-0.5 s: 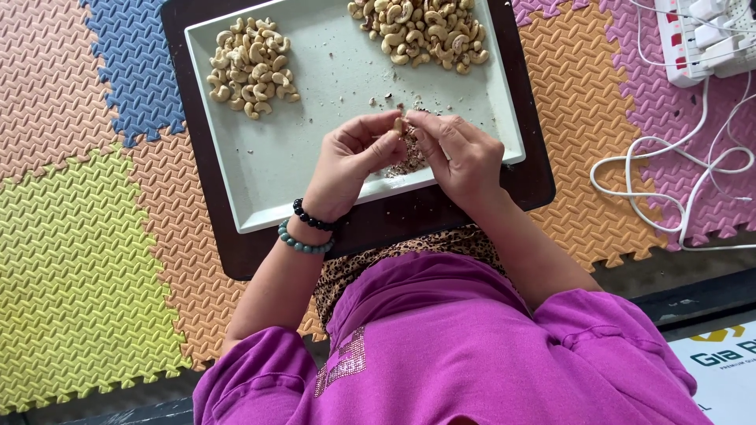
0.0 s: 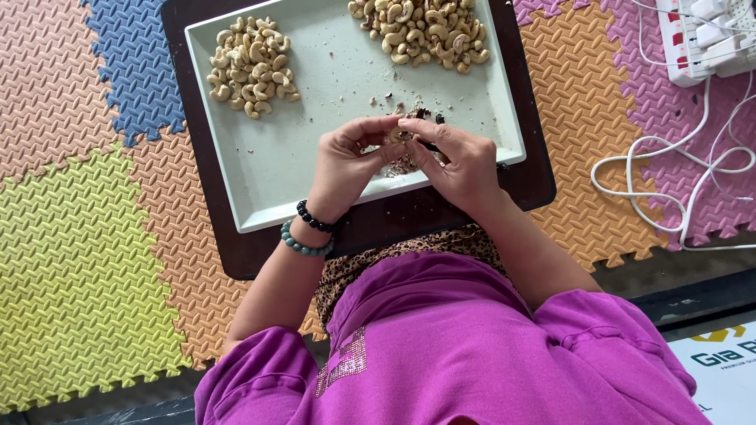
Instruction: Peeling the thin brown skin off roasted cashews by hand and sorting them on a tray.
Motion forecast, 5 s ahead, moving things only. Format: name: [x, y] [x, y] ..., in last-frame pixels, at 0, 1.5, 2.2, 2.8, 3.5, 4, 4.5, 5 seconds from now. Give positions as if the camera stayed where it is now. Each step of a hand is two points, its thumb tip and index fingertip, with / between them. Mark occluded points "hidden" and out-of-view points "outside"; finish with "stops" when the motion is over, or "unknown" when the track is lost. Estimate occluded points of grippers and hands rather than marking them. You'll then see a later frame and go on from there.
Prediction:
left hand: [408, 149]/[396, 119] [389, 132]/[388, 115] [396, 139]/[397, 123] [397, 139]/[396, 122] [386, 132]/[392, 117] [377, 126]/[391, 99] [281, 90]/[281, 60] [406, 61]/[406, 53]
right hand: [404, 138]/[398, 120] [411, 137]/[402, 129] [412, 135]/[405, 130] [414, 131]/[407, 124] [414, 134]/[403, 126] [418, 127]/[411, 118] [427, 123]/[422, 101] [429, 126]/[426, 104]

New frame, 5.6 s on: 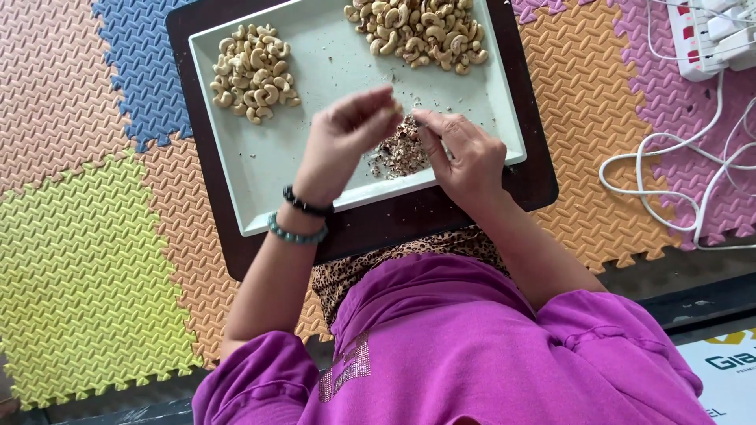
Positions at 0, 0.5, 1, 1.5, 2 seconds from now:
roasted cashew: [393, 107] [397, 122] [398, 125] stops
left hand: [390, 117]/[390, 91] [399, 142]/[393, 108] [398, 143]/[394, 113] [397, 140]/[397, 113] [404, 147]/[399, 118]
right hand: [423, 128]/[417, 115] [413, 136]/[406, 123] [413, 137]/[406, 130] stops

